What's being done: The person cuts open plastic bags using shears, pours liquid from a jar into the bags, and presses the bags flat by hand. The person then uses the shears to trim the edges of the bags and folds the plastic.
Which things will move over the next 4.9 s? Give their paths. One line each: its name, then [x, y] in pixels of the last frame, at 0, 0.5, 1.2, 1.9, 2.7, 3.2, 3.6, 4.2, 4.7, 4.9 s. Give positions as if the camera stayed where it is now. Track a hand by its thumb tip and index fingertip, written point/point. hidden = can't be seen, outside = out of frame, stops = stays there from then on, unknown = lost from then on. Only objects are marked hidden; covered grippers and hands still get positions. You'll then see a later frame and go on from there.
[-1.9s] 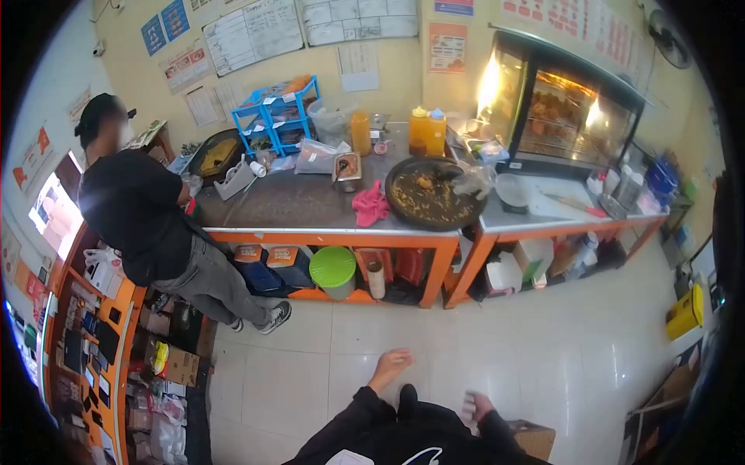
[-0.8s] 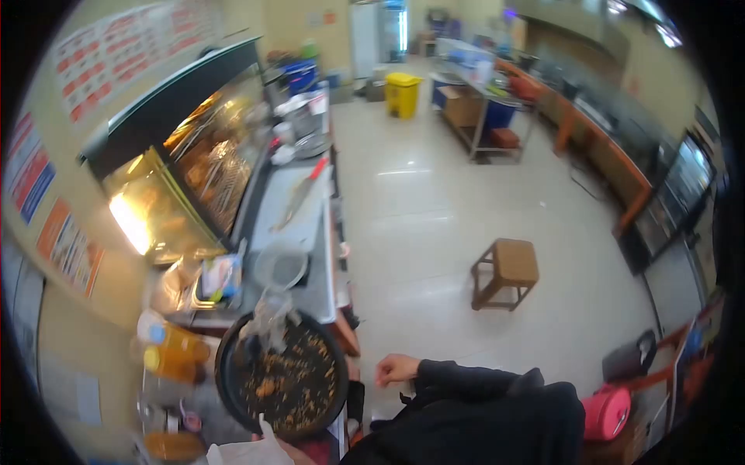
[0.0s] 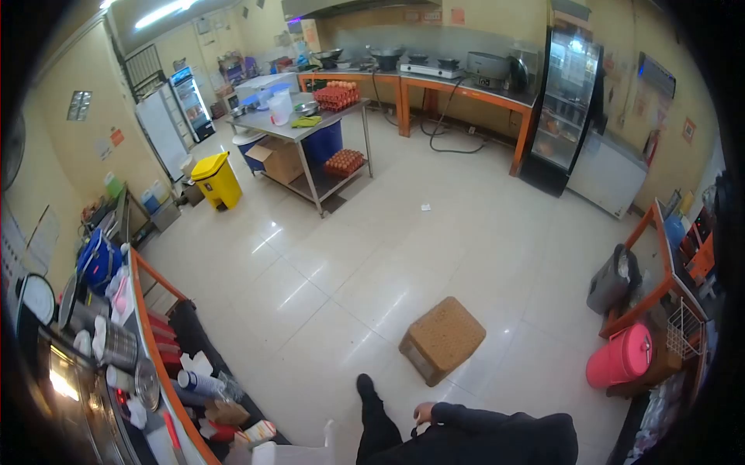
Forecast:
metal kitchen shears: hidden hidden hidden [452, 74] [456, 85] [431, 123] [441, 137] [499, 230] [528, 386] [489, 447]
left hand: [343, 454]/[342, 457] [309, 220]/[309, 227] [356, 198]/[353, 204] [394, 139]/[392, 142] [429, 130]/[429, 134] [503, 171]/[505, 176] [506, 199]/[509, 205] [547, 227]/[545, 224] [563, 455]/[562, 451] outside
right hand: [417, 426]/[416, 419] [443, 317]/[448, 315] [403, 164]/[403, 164] [453, 82]/[453, 83] [455, 89]/[457, 89] [428, 128]/[428, 129] [440, 142]/[442, 147] [496, 236]/[497, 248] [525, 379]/[519, 383] [489, 435]/[484, 436]

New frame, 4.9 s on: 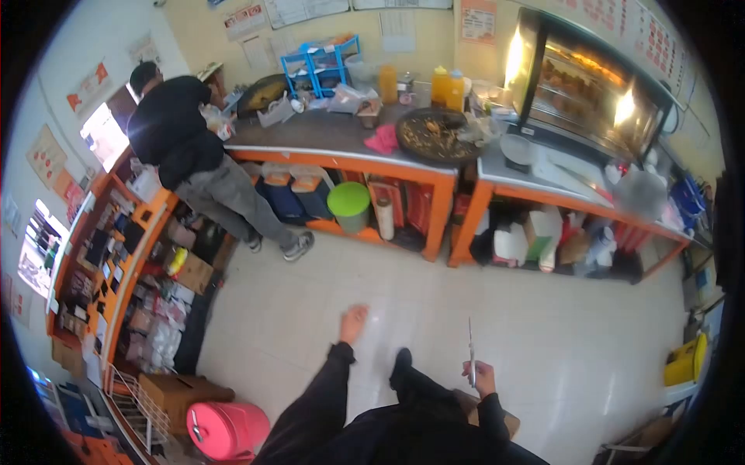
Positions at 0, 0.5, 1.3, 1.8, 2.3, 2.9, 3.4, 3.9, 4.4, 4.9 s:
metal kitchen shears: [471, 353] [392, 135] [383, 102] [401, 94] [409, 95] [404, 96] [376, 85] [374, 107] [372, 107] [357, 84]
translucent labelled plastic bag: [345, 101] [345, 101] [345, 101] [345, 101] [350, 101] [351, 97] [334, 90] [333, 111] stops
steel pan of chili paste with spoon: [369, 110] [369, 110] [371, 108] [398, 105] stops
left hand: [366, 309]/[365, 306] [314, 169]/[319, 171] [364, 124]/[360, 110] [388, 122]/[386, 107] [367, 94]/[366, 89] [361, 87]/[360, 86] [323, 68]/[323, 66] [330, 93]/[330, 89] [332, 91]/[336, 85] [339, 91]/[339, 90]
right hand: [464, 365]/[463, 363] [387, 151]/[390, 153] [380, 117]/[382, 115] [397, 110]/[400, 108] [407, 111]/[410, 108] [402, 113]/[407, 109] [375, 102]/[378, 100] [373, 124]/[375, 124] [378, 124]/[383, 122] [367, 97]/[373, 92]

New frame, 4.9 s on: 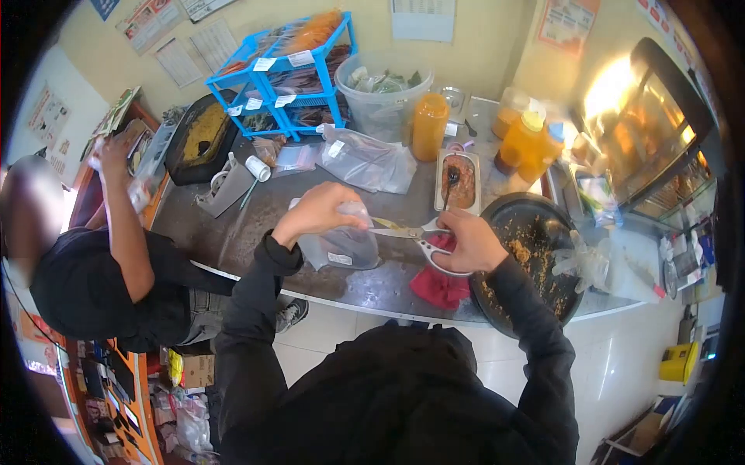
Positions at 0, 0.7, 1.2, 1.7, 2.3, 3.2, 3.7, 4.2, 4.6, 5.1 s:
metal kitchen shears: [419, 234] [404, 223] [381, 230] [336, 224] [341, 241] [349, 213] [372, 232] [371, 256] [370, 185] [421, 258]
translucent labelled plastic bag: [341, 243] [341, 244] [353, 248] [353, 243] [349, 286] [345, 262] [326, 244] [323, 265] [327, 176] [302, 186]
clear pouch of red-brown sauce: hidden hidden hidden hidden hidden hidden [324, 247] [278, 240] [189, 247] [337, 260]
strip of translucent plastic: hidden hidden hidden hidden [297, 282] [345, 188] stops
left hand: [360, 225]/[359, 215] [366, 222]/[369, 216] [374, 220]/[378, 213] [342, 186]/[345, 181] [275, 280]/[275, 276] [363, 299]/[365, 294] [326, 258]/[329, 251] [239, 219]/[246, 224] [104, 291]/[113, 267] [276, 247]/[291, 247]
right hand: [437, 254]/[446, 229] [428, 240]/[430, 211] [400, 241]/[402, 215] [351, 236]/[359, 212] [357, 259]/[365, 248] [342, 238]/[358, 234] [359, 266]/[372, 239] [376, 272]/[383, 256] [361, 204]/[376, 197] [423, 282]/[432, 269]

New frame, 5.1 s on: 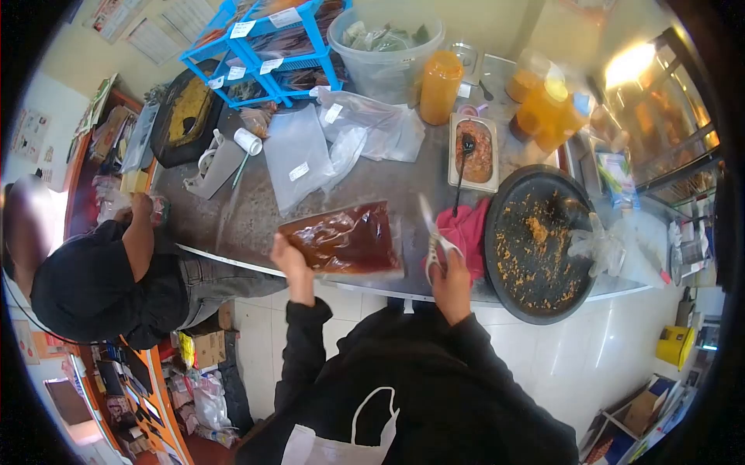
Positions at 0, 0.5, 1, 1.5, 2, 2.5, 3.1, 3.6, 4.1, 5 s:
clear pouch of red-brown sauce: [341, 241] [361, 240] [354, 244] [355, 242] [358, 247] [358, 249] [360, 252] [358, 248] [353, 238] [353, 247]
left hand: [274, 233]/[290, 230] [334, 253]/[323, 242] [338, 241]/[326, 220] [343, 241]/[332, 218] [348, 244]/[339, 221] [350, 249]/[338, 226] [351, 251]/[336, 228] [350, 247]/[337, 224] [349, 236]/[337, 212] [343, 241]/[326, 218]
right hand: [437, 266]/[446, 251] [440, 279]/[454, 259] [364, 239]/[374, 207] [363, 239]/[371, 208] [365, 241]/[372, 212] [365, 245]/[369, 216] [361, 245]/[367, 214] [362, 247]/[367, 216] [356, 233]/[364, 204] [360, 240]/[372, 212]

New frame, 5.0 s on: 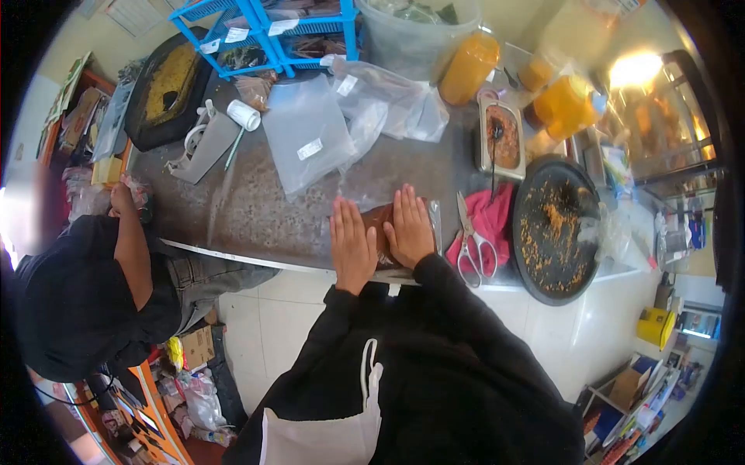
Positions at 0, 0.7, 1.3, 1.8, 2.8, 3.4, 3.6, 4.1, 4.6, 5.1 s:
metal kitchen shears: [469, 235] [469, 235] [469, 235] [469, 235] [469, 235] [468, 236] [461, 233] [510, 270] [479, 241] [473, 244]
clear pouch of red-brown sauce: [382, 235] [387, 236] [392, 238] [381, 243] [443, 299] [467, 286] [475, 285] [459, 267] [462, 276] [457, 275]
left hand: [372, 229]/[351, 203] [373, 224]/[355, 199] [373, 224]/[353, 202] [343, 210]/[340, 214] [436, 273]/[434, 272] [458, 269]/[455, 269] [471, 263]/[470, 260] [464, 236]/[462, 233] [466, 243]/[463, 240] [457, 243]/[454, 241]
right hand: [387, 227]/[400, 196] [392, 224]/[412, 188] [398, 236]/[411, 201] [401, 235]/[414, 202] [452, 261]/[449, 260] [479, 259]/[489, 255] [477, 263]/[484, 258] [528, 300]/[536, 278] [515, 269]/[520, 242] [507, 264]/[511, 244]

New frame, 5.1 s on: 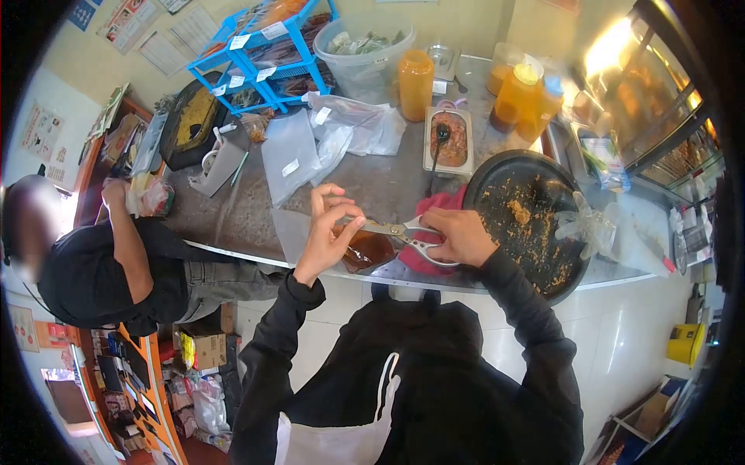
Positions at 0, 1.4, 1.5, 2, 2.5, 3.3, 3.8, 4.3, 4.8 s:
metal kitchen shears: [402, 231] [428, 222] stops
clear pouch of red-brown sauce: [367, 250] [357, 254] [356, 249] [353, 244] [348, 230] [320, 220] [367, 132] [551, 184] [548, 190]
open orange sauce bottle: [414, 85] [414, 85] [414, 85] [414, 85] [414, 85] [414, 85] [414, 85] [415, 74] [373, 113]
left hand: [364, 221]/[361, 220] [351, 225]/[352, 221] [347, 225]/[348, 221] [340, 254]/[337, 252] [287, 159]/[286, 157] [319, 212]/[306, 224] [331, 100]/[354, 140] [432, 79]/[394, 66] [398, 122]/[352, 96]
right hand: [429, 247]/[430, 226] [370, 228]/[364, 222] [373, 227]/[364, 221] [363, 221]/[355, 221] [366, 230]/[365, 229] [341, 206]/[368, 174] [425, 157]/[416, 131] [619, 219]/[605, 208] [601, 209]/[586, 210]

